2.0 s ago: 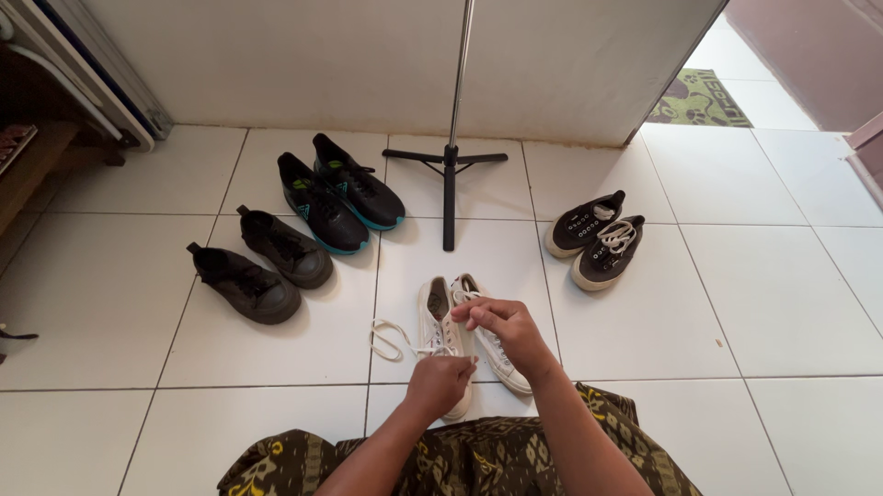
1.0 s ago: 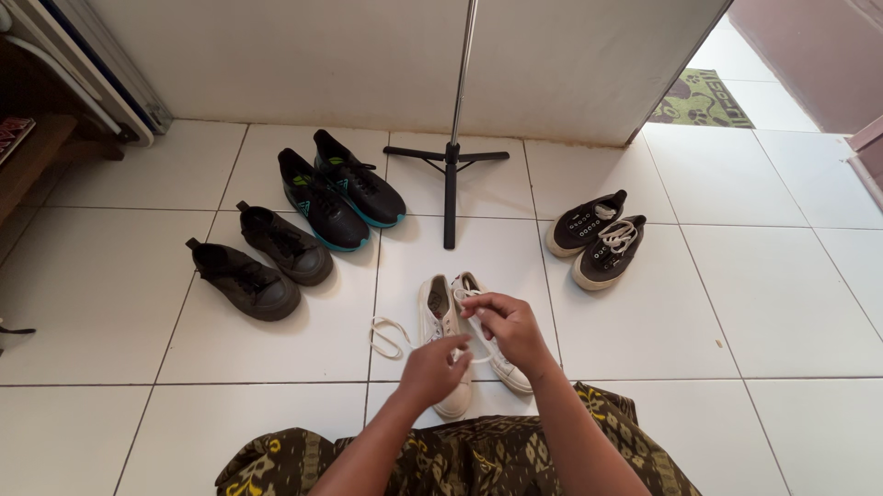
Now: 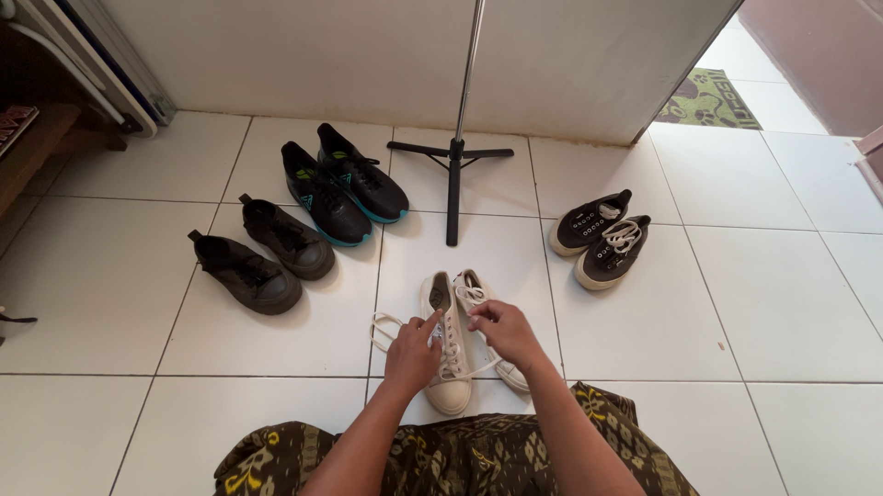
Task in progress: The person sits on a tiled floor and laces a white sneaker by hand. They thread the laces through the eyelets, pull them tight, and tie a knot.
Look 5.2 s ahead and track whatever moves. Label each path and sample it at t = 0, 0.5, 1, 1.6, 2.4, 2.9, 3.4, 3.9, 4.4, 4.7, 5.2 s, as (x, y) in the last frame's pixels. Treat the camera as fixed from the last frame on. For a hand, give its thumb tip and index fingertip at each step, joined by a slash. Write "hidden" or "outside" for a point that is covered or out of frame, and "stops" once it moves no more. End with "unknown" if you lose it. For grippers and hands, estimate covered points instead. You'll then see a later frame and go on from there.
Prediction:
left hand: (438, 342)/(439, 311) (439, 341)/(438, 311) (439, 342)/(437, 312) (442, 341)/(436, 314) (441, 342)/(431, 319) (442, 340)/(430, 321) (438, 343)/(429, 323) (437, 341)/(428, 328) (436, 345)/(427, 332) (436, 344)/(429, 333) (435, 344)/(431, 322)
right hand: (475, 320)/(470, 316) (464, 331)/(462, 328) (465, 333)/(462, 329) (464, 334)/(460, 332) (453, 342)/(450, 342) (447, 342)/(446, 343) (458, 351)/(457, 347) (447, 344)/(449, 339) (444, 350)/(445, 346) stops

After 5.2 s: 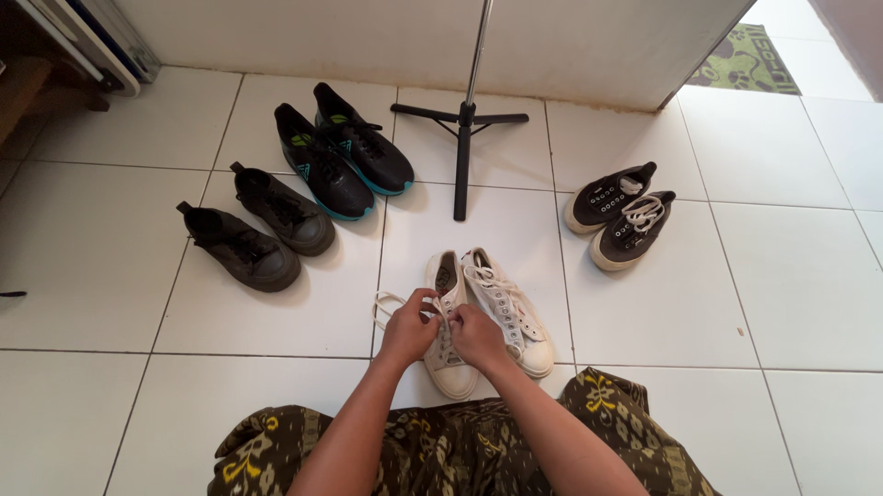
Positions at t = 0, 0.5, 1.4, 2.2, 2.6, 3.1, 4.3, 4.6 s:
white shoelace: (443, 321) (442, 320) (441, 323) (440, 318) (437, 317) (446, 316) (426, 315) (440, 316)
left hand: (440, 319)/(435, 296) (439, 321)/(431, 289) (437, 322)/(436, 290) (417, 314)/(410, 279) (367, 310)/(352, 283) (440, 319)/(435, 311) (342, 305)/(335, 296) (435, 312)/(431, 301)
right hand: (452, 322)/(454, 320) (452, 318)/(454, 317) (451, 322)/(452, 319) (460, 320)/(460, 309) (481, 319)/(481, 309) (473, 312)/(471, 307) (492, 314)/(477, 294) (468, 326)/(471, 314)

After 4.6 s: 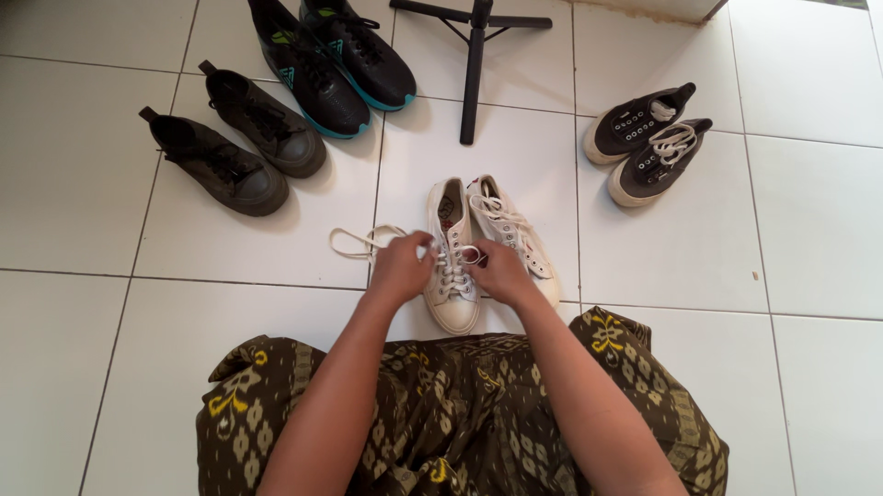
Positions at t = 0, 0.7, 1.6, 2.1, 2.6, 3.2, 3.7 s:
white shoelace: (436, 256) (441, 257) (430, 253) (422, 254) (417, 256) (426, 260) (435, 252)
left hand: (431, 252)/(427, 240) (441, 252)/(435, 261) (398, 249)/(396, 252) (370, 246)/(371, 249) (370, 236)/(366, 231) (419, 264)/(421, 263) (431, 237)/(434, 230)
right hand: (466, 268)/(470, 255) (472, 261)/(469, 256) (470, 268)/(471, 260) (463, 262)/(449, 234) (467, 254)/(457, 230) (463, 257)/(451, 234) (439, 266)/(442, 254)

